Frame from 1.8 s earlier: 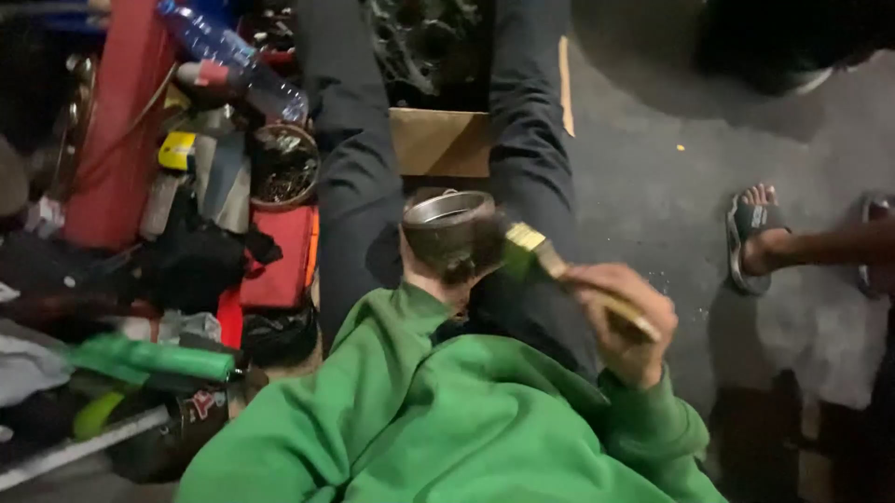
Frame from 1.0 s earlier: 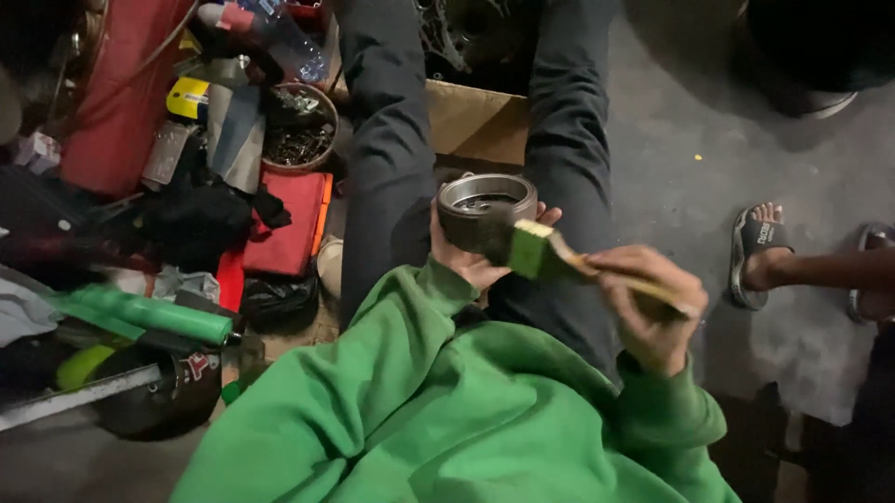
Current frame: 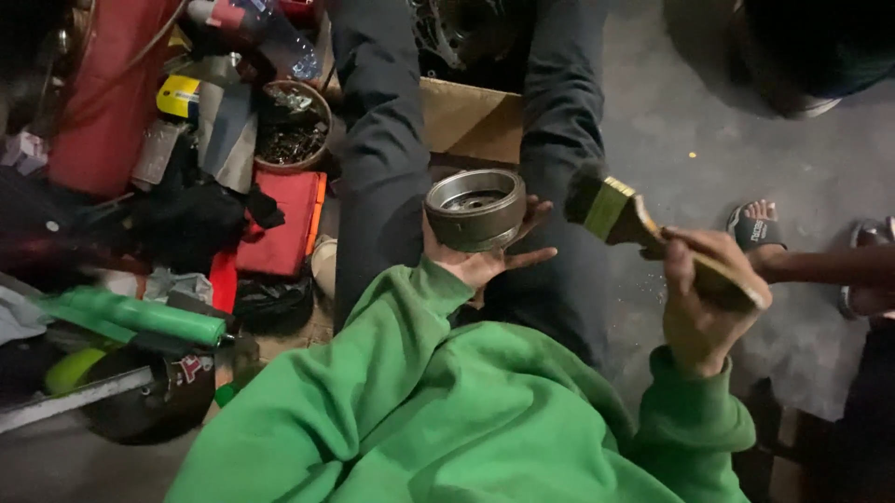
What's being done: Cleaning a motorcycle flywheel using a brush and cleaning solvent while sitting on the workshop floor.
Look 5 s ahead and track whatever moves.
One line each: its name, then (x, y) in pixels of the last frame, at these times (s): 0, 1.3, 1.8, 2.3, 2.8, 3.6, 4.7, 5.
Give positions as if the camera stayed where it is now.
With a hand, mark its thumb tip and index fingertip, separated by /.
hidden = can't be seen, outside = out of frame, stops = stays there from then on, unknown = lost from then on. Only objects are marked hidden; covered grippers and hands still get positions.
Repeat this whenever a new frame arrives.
wooden-handled paintbrush: (657, 240) (582, 264) (557, 262) (562, 257) (545, 265) (569, 271) (537, 281) (620, 263)
left hand: (434, 189)/(516, 182) (433, 182)/(474, 188) (437, 172)/(469, 187) (420, 182)/(451, 180) (432, 185)/(454, 185) (428, 187)/(460, 191) (413, 194)/(442, 181) (423, 191)/(468, 169)
right hand: (674, 248)/(673, 235) (597, 265)/(594, 266) (566, 261)/(565, 258) (576, 257)/(574, 254) (559, 269)/(555, 264) (587, 276)/(580, 267) (552, 288)/(543, 281) (630, 272)/(630, 261)

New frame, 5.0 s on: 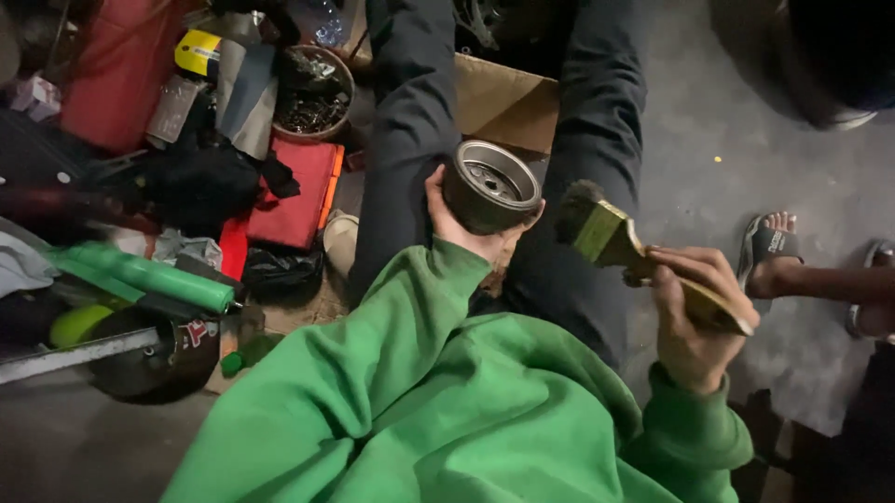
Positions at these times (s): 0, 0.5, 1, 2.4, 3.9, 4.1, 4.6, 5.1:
round metal flywheel: (492, 187) (502, 185) (500, 184) (508, 192) (520, 202) (523, 201) (532, 208) (534, 219)
wooden-handled paintbrush: (646, 260) (651, 239) (587, 270) (585, 237) (599, 172) (634, 115) (649, 121) (624, 170)
left hand: (442, 169)/(489, 150) (456, 157)/(499, 158) (458, 153)/(498, 164) (474, 159)/(510, 168) (490, 165)/(517, 173) (490, 166)/(513, 178) (502, 171)/(527, 162) (507, 181)/(537, 167)
right hand: (656, 271)/(657, 259) (658, 241)/(655, 231) (604, 322)/(571, 290) (615, 290)/(572, 252) (613, 154)/(601, 150) (644, 94)/(646, 93) (672, 88)/(673, 83) (641, 135)/(636, 124)

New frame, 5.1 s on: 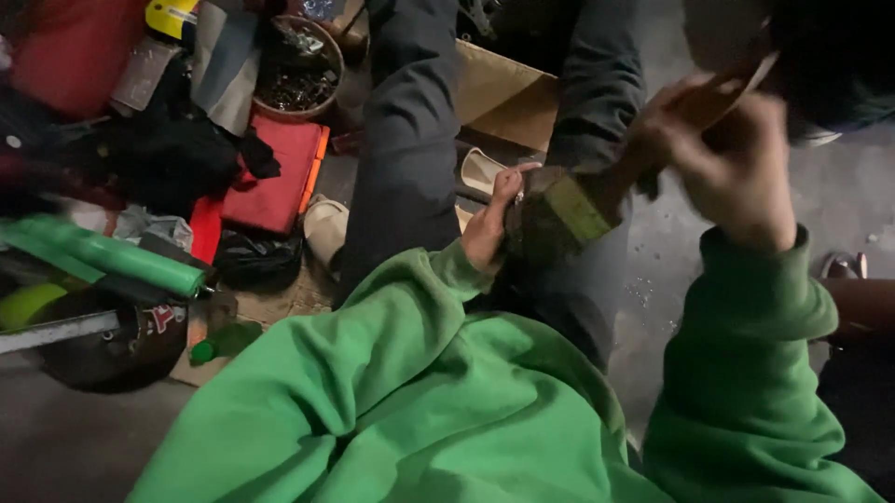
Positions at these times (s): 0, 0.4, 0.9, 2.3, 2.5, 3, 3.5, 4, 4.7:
round metal flywheel: (536, 218) (546, 228) (547, 238) (548, 239) (544, 241) (547, 249) (545, 247) (545, 246) (529, 230)
wooden-handled paintbrush: (632, 168) (662, 179) (659, 164) (672, 138) (653, 183) (664, 173) (672, 154) (661, 157) (657, 181)
left hand: (510, 179)/(540, 167) (518, 187)/(549, 177) (501, 196)/(557, 182) (510, 190)/(558, 190) (506, 192)/(563, 188) (515, 212)/(561, 180) (510, 206)/(557, 180) (507, 203)/(547, 178) (480, 178)/(540, 176)
right hand: (651, 133)/(647, 121) (687, 150)/(682, 134) (668, 134)/(681, 125) (698, 104)/(717, 100) (669, 149)/(668, 136) (686, 130)/(684, 129) (698, 111)/(699, 117) (694, 121)/(684, 133) (683, 172)/(690, 170)

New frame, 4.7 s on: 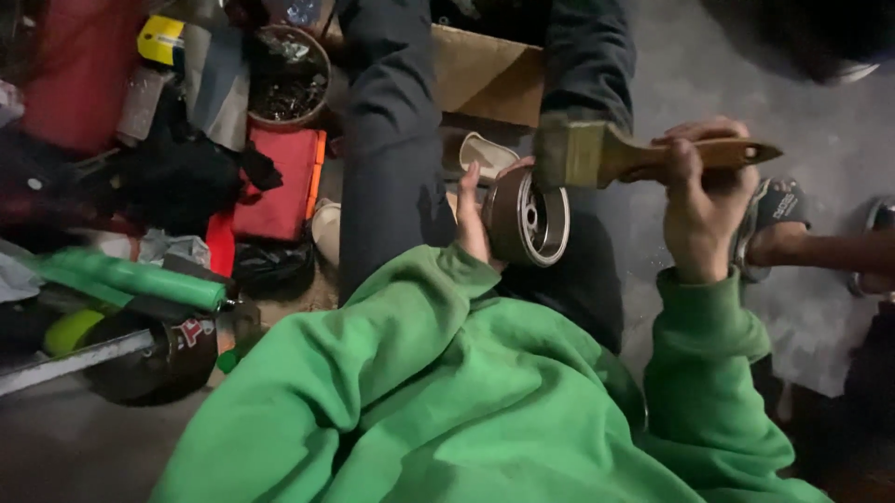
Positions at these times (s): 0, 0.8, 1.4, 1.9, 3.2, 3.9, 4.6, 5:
round metal flywheel: (526, 217) (522, 206) (517, 196) (511, 186) (526, 182) (542, 218) (536, 241) (520, 234)
wooden-handled paintbrush: (650, 156) (648, 173) (688, 200) (673, 212) (623, 213) (706, 193) (704, 313) (719, 224)
left hand: (470, 168)/(533, 160) (471, 168)/(516, 166) (467, 166)/(510, 163) (468, 159)/(510, 156) (480, 197)/(495, 161) (500, 191)/(545, 175) (529, 223)/(522, 194) (504, 205)/(505, 199)
right hand: (676, 146)/(685, 142) (657, 156)/(665, 162) (719, 178)/(727, 176) (694, 192)/(694, 202) (560, 243)/(559, 178) (652, 184)/(652, 211) (849, 337)/(739, 333) (837, 226)/(765, 217)

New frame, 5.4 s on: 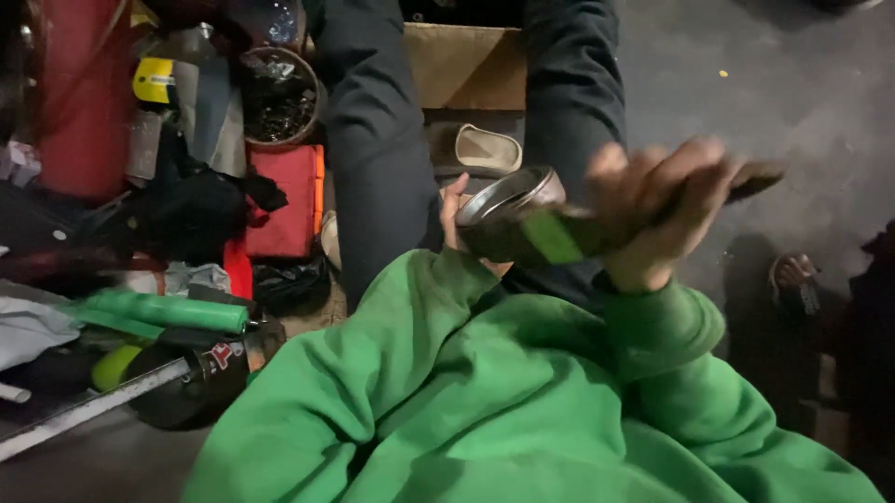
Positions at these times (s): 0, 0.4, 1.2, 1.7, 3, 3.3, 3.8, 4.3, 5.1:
round metal flywheel: (509, 212) (517, 210) (508, 213) (504, 224) (528, 218) (537, 211) (513, 187) (493, 191) (495, 194)
wooden-handled paintbrush: (629, 217) (704, 181) (647, 209) (709, 168) (649, 217) (646, 223) (650, 212) (616, 172) (692, 175)
left hand: (459, 188)/(467, 198) (461, 186)/(493, 187) (494, 221)/(475, 187) (445, 197)/(465, 181) (429, 184)/(501, 144) (533, 235)/(476, 173) (485, 205)/(505, 152) (445, 184)/(505, 166) (441, 168)/(519, 163)
right hand: (733, 178)/(668, 198) (789, 160)/(737, 175) (673, 197)/(648, 223) (738, 121)/(736, 147) (559, 276)/(583, 191) (549, 266)/(578, 186) (553, 247)/(574, 152) (707, 139)/(643, 149) (765, 134)/(729, 143)

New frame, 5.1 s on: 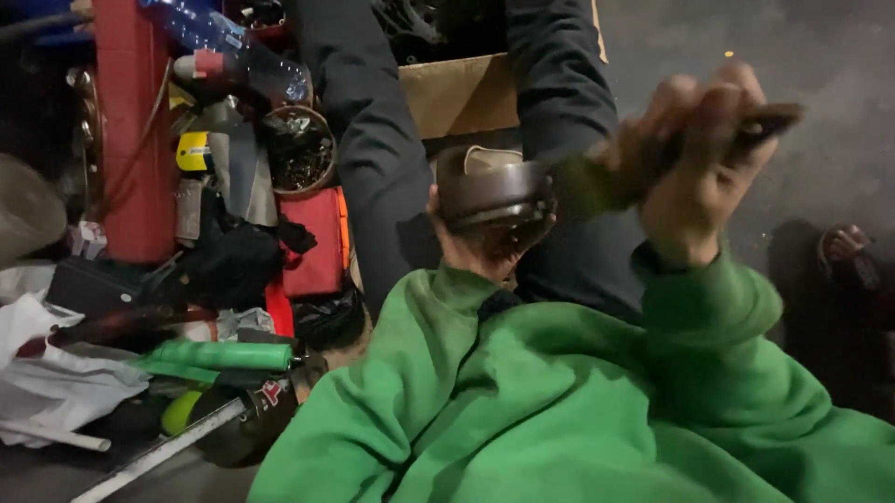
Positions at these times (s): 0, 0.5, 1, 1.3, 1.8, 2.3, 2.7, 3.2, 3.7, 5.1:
round metal flywheel: (494, 201) (487, 197) (471, 198) (468, 198) (455, 192) (453, 192) (453, 196) (443, 214) (449, 213) (486, 207)
wooden-handled paintbrush: (664, 156) (647, 144) (655, 140) (635, 170) (607, 182) (610, 189) (616, 209) (631, 170) (632, 162) (706, 163)
left hand: (435, 185)/(513, 166) (429, 184)/(510, 161) (424, 192)/(516, 171) (445, 183)/(499, 163) (441, 201)/(484, 168) (439, 200)/(493, 161) (436, 214)/(491, 162) (467, 201)/(516, 185) (489, 200)/(532, 204) (417, 189)/(501, 158)
right hand: (725, 104)/(698, 116) (703, 76)/(680, 81) (699, 95)/(676, 91) (663, 220)/(662, 119) (654, 154)/(618, 150) (669, 164)/(627, 170) (663, 203)/(611, 203) (713, 123)/(663, 139) (714, 115)/(662, 123) (834, 130)/(770, 126)

